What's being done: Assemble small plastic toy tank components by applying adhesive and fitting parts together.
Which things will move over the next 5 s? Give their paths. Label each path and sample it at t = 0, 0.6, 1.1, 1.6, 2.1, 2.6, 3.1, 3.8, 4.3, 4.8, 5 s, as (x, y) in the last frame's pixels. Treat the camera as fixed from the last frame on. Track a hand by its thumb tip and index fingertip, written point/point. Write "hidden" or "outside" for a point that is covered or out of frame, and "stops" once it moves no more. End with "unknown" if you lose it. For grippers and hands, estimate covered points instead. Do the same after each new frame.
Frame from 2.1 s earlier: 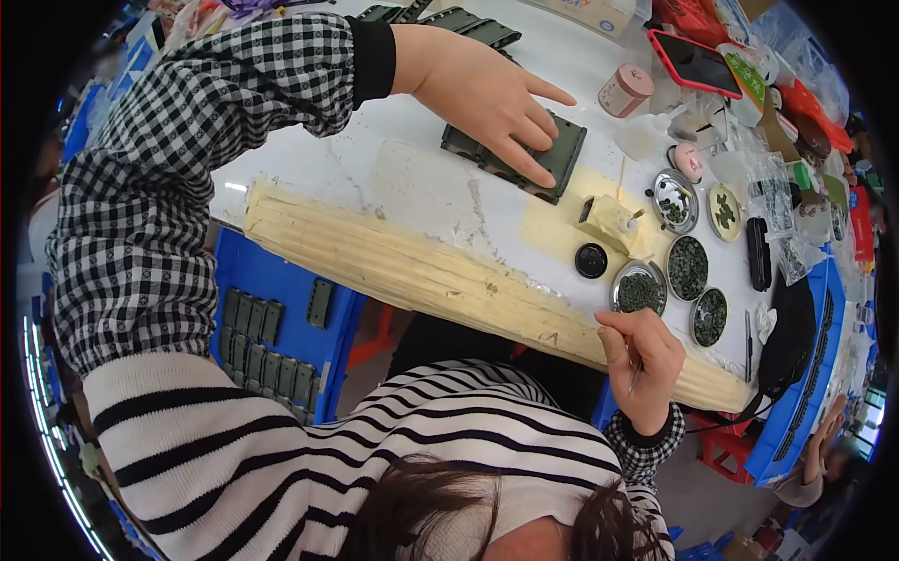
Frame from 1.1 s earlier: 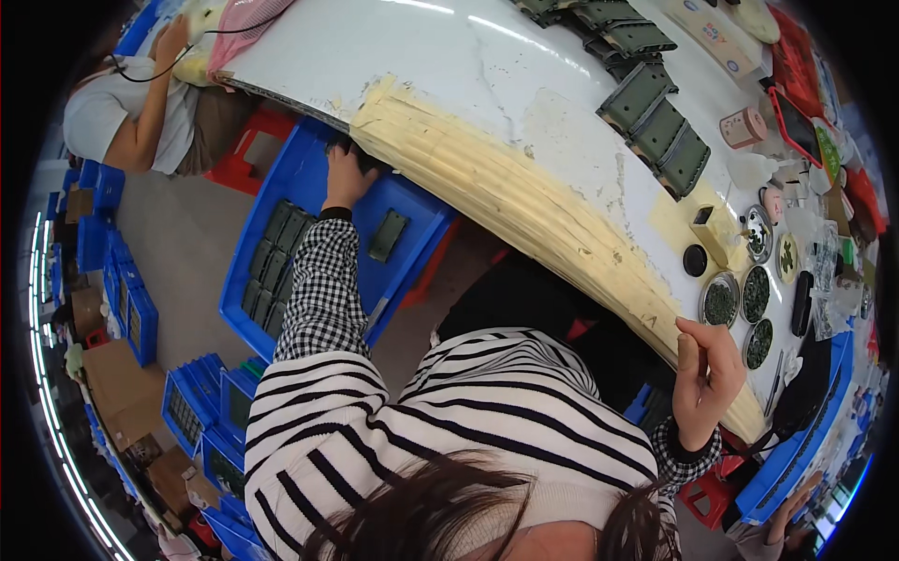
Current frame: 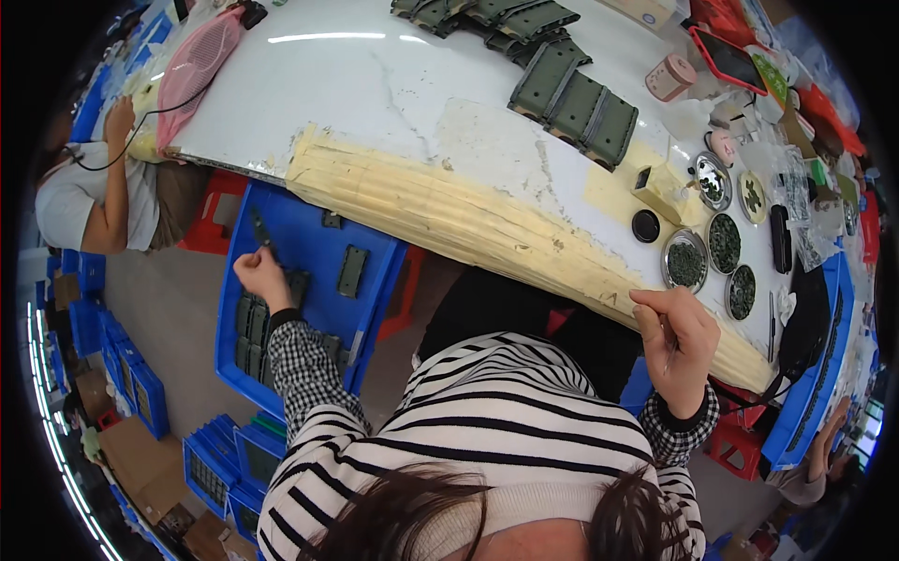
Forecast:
metal tweezers: (670, 341) (675, 353) (675, 354) (672, 347) (666, 352) (659, 347) (654, 353) (661, 356) (710, 353) (722, 327) (720, 301)
green toy tank hull: (351, 271) (351, 271) (351, 271) (351, 271) (351, 271) (351, 271) (347, 258) (444, 101) (501, 96) (633, 198) (658, 219)
green toy tank hull: (332, 219) (332, 219) (332, 219) (332, 219) (322, 204) (317, 239) (328, 237) (421, 48) (473, 51) (463, 64) (463, 64)
green toy tank hull: (261, 233) (619, 83) (618, 111) (610, 116) stops
left hand: (260, 249)/(251, 256) (578, 81)/(578, 72) (588, 108)/(596, 97) (319, 227)/(310, 226) (318, 206)/(327, 193) (360, 263)/(327, 227) (360, 268)/(337, 237) (447, 118)/(437, 63) (492, 114)/(483, 64) (535, 129)/(573, 143) (602, 200)/(610, 175)
right hand: (641, 309)/(642, 299) (644, 320)/(650, 305) (644, 320)/(650, 306) (638, 313)/(640, 303) (633, 316)/(634, 305) (624, 314)/(625, 302) (617, 323)/(621, 309) (622, 322)/(629, 307) (698, 322)/(680, 299) (707, 307)/(707, 295) (703, 283)/(709, 270)

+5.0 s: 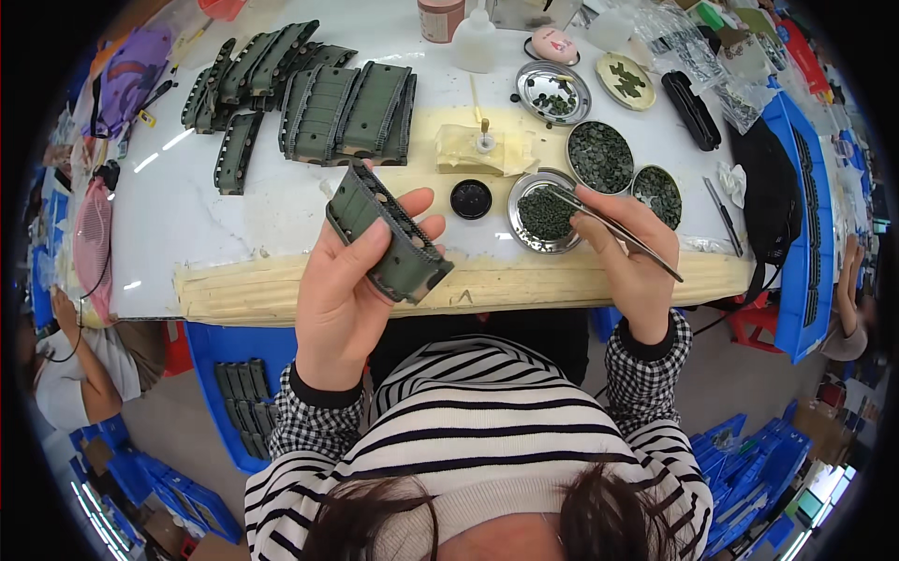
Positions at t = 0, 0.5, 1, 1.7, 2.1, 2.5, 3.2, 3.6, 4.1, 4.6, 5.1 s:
metal tweezers: (615, 231) (609, 205) (608, 247) (563, 250) (554, 251) (546, 255) (548, 260) (569, 212) (558, 208) (549, 273) (541, 270)
green toy tank hull: (386, 236) (408, 235) (441, 251) (446, 277) (444, 280) (443, 283) (443, 283) (364, 246) (358, 260) stops
left hand: (365, 227)/(386, 179) (416, 235)/(395, 170) (435, 234)/(466, 238) (422, 228)/(442, 277) (418, 230)/(432, 285) (419, 232)/(434, 289) (420, 235)/(444, 283) (372, 247)/(364, 187) (363, 244)/(376, 201) (363, 243)/(387, 206) (366, 248)/(388, 212)
right hand: (583, 221)/(584, 201) (562, 197)/(563, 188) (547, 240)/(541, 217) (521, 248)/(487, 241) (506, 250)/(478, 249) (495, 257)/(472, 258) (498, 256)/(471, 259) (528, 200)/(512, 199) (516, 197)/(503, 193) (501, 269)/(474, 255) (491, 263)/(466, 252)

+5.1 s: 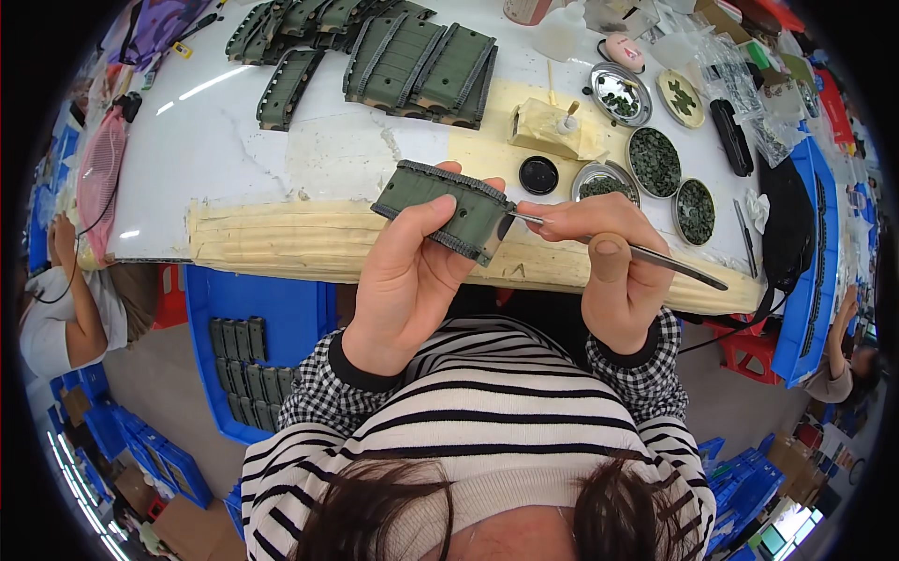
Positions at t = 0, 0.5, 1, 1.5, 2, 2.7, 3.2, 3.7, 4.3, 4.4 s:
metal tweezers: (624, 248) (617, 258) (615, 265) (609, 291) (612, 294) (611, 300) (611, 306) (679, 278) (658, 209) (669, 211)
green toy tank hull: (442, 210) (445, 212) (450, 216) (453, 215) (458, 216) (459, 216) (460, 218) (457, 224) (475, 216) (481, 220)
left hand: (436, 201)/(458, 170) (437, 199)/(451, 168) (444, 209)/(459, 172) (437, 211)/(460, 164) (443, 210)/(466, 168) (441, 209)/(471, 167) (437, 215)/(474, 168) (435, 221)/(469, 172) (481, 207)/(465, 140) (478, 206)/(483, 162)
right hand: (578, 233)/(550, 220) (560, 245)/(545, 225) (562, 245)/(548, 231) (551, 287)/(554, 252) (548, 287)/(548, 255) (546, 304)/(548, 259) (548, 321)/(546, 269) (634, 260)/(619, 232) (620, 189)/(617, 184) (632, 188)/(623, 185)

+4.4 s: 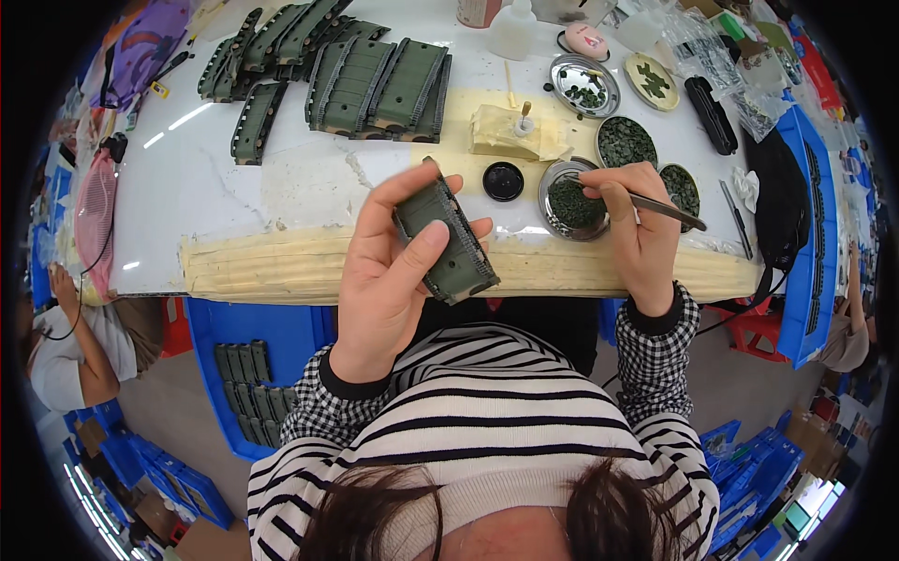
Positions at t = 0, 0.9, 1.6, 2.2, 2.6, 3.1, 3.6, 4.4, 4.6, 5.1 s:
metal tweezers: (643, 202) (566, 328) (612, 254) (582, 197) (588, 286) (577, 282) (570, 294) (570, 311) (571, 312) (642, 262)
green toy tank hull: (442, 236) (480, 259) (466, 249) (397, 226) (415, 222) (423, 221) (421, 220) (422, 224) (422, 224) (402, 188)
left hand: (436, 223)/(440, 176) (454, 215)/(481, 243) (450, 222)/(464, 176) (378, 216)/(376, 176) (374, 203)/(393, 169) (386, 205)/(404, 173) (385, 206)/(399, 173) (383, 206)/(395, 166) (385, 206)/(397, 167) (319, 197)/(372, 149)
right hand: (601, 182)/(592, 180) (497, 328)/(494, 269) (544, 237)/(537, 215) (533, 185)/(526, 180) (537, 277)/(517, 257) (519, 280)/(498, 263) (507, 290)/(491, 265) (507, 309)/(496, 281) (508, 309)/(498, 281) (680, 302)/(604, 218)

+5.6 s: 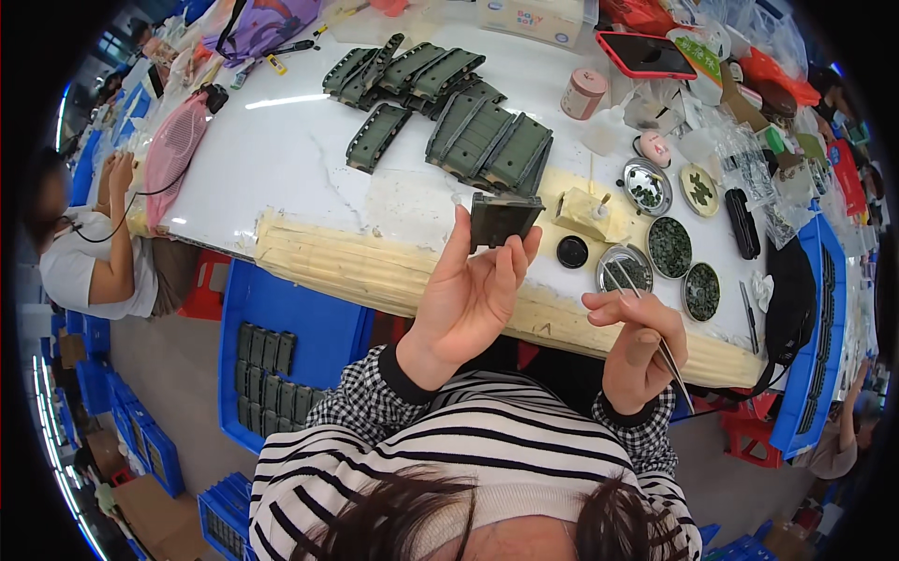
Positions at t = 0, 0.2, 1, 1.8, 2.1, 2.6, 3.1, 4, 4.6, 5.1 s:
metal tweezers: (652, 334) (651, 335) (631, 352) (624, 352) (620, 354) (668, 299) (694, 333) (685, 269) (703, 280) (683, 279)
green toy tank hull: (503, 220) (508, 225) (529, 253) (524, 259) (525, 262) (526, 258) (555, 360) (542, 284) stops
left hand: (456, 211)/(522, 210) (454, 213)/(534, 224) (463, 229)/(528, 242) (455, 236)/(516, 235) (457, 239)/(520, 240) (467, 265)/(490, 230) (525, 341)/(567, 308) (535, 302)/(534, 257) (533, 295)/(552, 286) (534, 279)/(555, 288)
right hand: (645, 335)/(619, 297) (639, 332)/(615, 301) (576, 346)/(590, 291) (579, 334)/(581, 290) (571, 330)/(579, 289) (592, 327)/(631, 283) (658, 359)/(667, 320) (685, 237)/(686, 224) (684, 253)/(682, 240) (670, 246)/(674, 239)

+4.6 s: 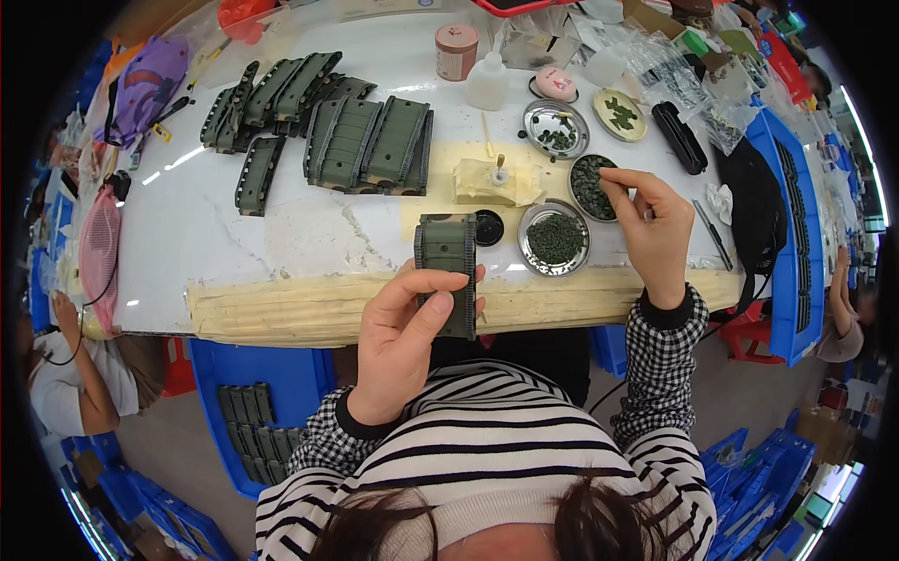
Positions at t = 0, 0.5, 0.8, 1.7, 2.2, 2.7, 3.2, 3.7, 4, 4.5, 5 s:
metal tweezers: (646, 213) (623, 219) (631, 207) (528, 361) (533, 305) (528, 330) (692, 251) (664, 234) (653, 242) (678, 237) (687, 249)
green toy tank hull: (447, 273) (453, 271) (448, 267) (444, 271) (452, 273) (453, 283) (448, 281) (461, 280) (459, 280) (459, 289) (457, 288)
left hand: (445, 295)/(465, 278) (441, 276)/(471, 276) (433, 273)/(462, 275) (453, 288)/(454, 248) (454, 302)/(421, 237) (457, 308)/(430, 246) (456, 300)/(430, 237) (469, 296)/(444, 237) (467, 294)/(430, 223) (463, 307)/(423, 223) (458, 306)/(460, 264)
right hand: (616, 189)/(610, 175) (598, 186)/(599, 177) (616, 181)/(611, 171) (489, 279)/(484, 265) (500, 239)/(495, 218) (489, 260)/(489, 234) (664, 217)/(667, 207) (647, 230)/(648, 222) (649, 223)/(651, 217) (660, 221)/(661, 213) (664, 226)/(662, 208)

